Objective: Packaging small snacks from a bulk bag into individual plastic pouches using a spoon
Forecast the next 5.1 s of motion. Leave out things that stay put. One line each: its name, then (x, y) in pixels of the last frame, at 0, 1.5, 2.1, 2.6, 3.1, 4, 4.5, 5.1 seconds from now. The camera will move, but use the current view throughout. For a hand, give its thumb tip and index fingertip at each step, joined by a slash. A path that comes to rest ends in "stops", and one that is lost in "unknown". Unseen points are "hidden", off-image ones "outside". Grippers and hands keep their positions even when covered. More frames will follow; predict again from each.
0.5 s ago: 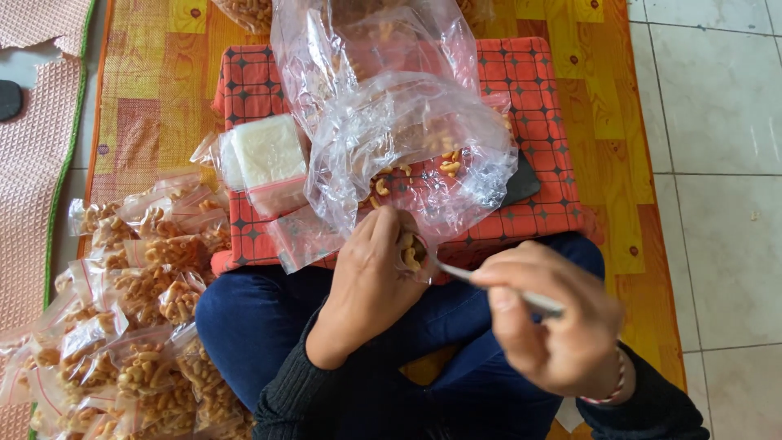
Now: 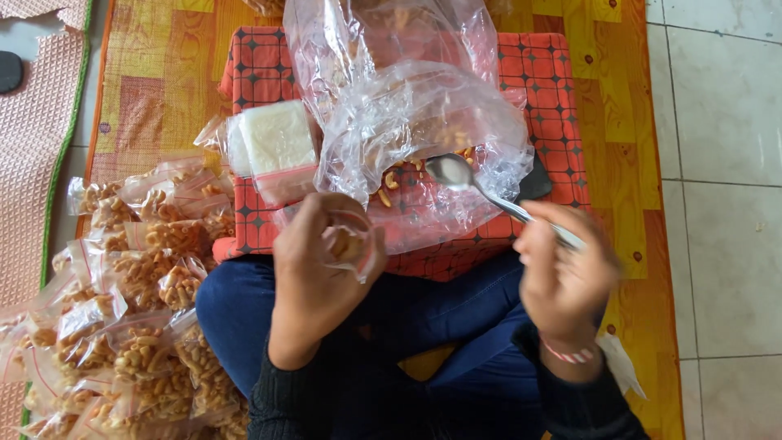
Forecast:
metal spoon: (503, 203) (552, 244) (519, 204) (468, 193) (437, 212) (463, 289) (461, 197) (440, 211)
small clear zip pouch with snacks: (347, 244) (436, 241) (389, 239) (342, 232) (348, 228) (412, 242) (332, 233) (332, 227)
left hand: (378, 234)/(359, 211) (455, 251)/(432, 212) (424, 238)/(404, 194) (384, 225)/(355, 203) (388, 216)/(359, 204) (434, 247)/(407, 218) (377, 223)/(336, 204) (375, 215)/(337, 200)
right hand: (536, 222)/(531, 205) (610, 244)/(597, 237) (559, 222)/(555, 206) (491, 211)/(486, 202) (465, 222)/(458, 215) (497, 336)/(494, 316) (488, 212)/(484, 200) (476, 217)/(470, 209)

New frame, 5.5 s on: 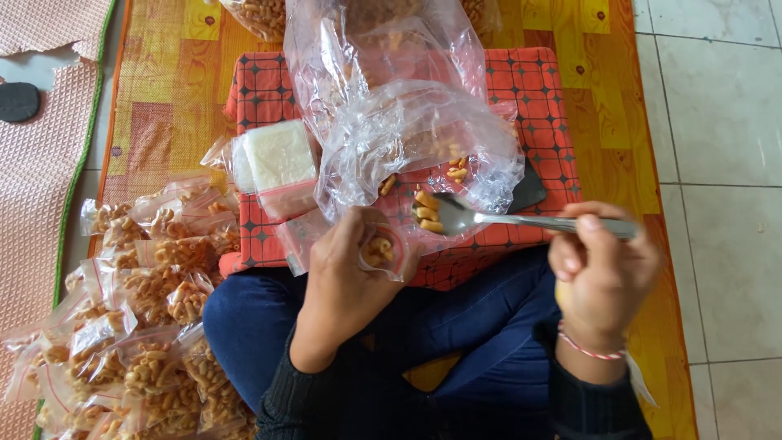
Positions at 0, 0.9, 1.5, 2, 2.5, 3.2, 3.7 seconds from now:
metal spoon: (519, 220) (565, 275) (445, 212) (448, 210) (543, 251) (431, 204) (438, 213)
small clear zip pouch with snacks: (380, 251) (407, 243) (383, 225) (339, 234) (404, 244) (412, 242) (467, 266)
left hand: (414, 250)/(383, 220) (432, 265)/(405, 200) (391, 241)/(359, 164) (386, 237)/(349, 202) (418, 249)/(397, 214) (420, 268)/(389, 185) (470, 270)/(463, 251)
right hand: (588, 222)/(581, 216) (640, 328)/(631, 317) (470, 224)/(467, 212) (479, 217)/(474, 207) (625, 264)/(608, 252) (450, 217)/(456, 205) (484, 241)/(477, 244)

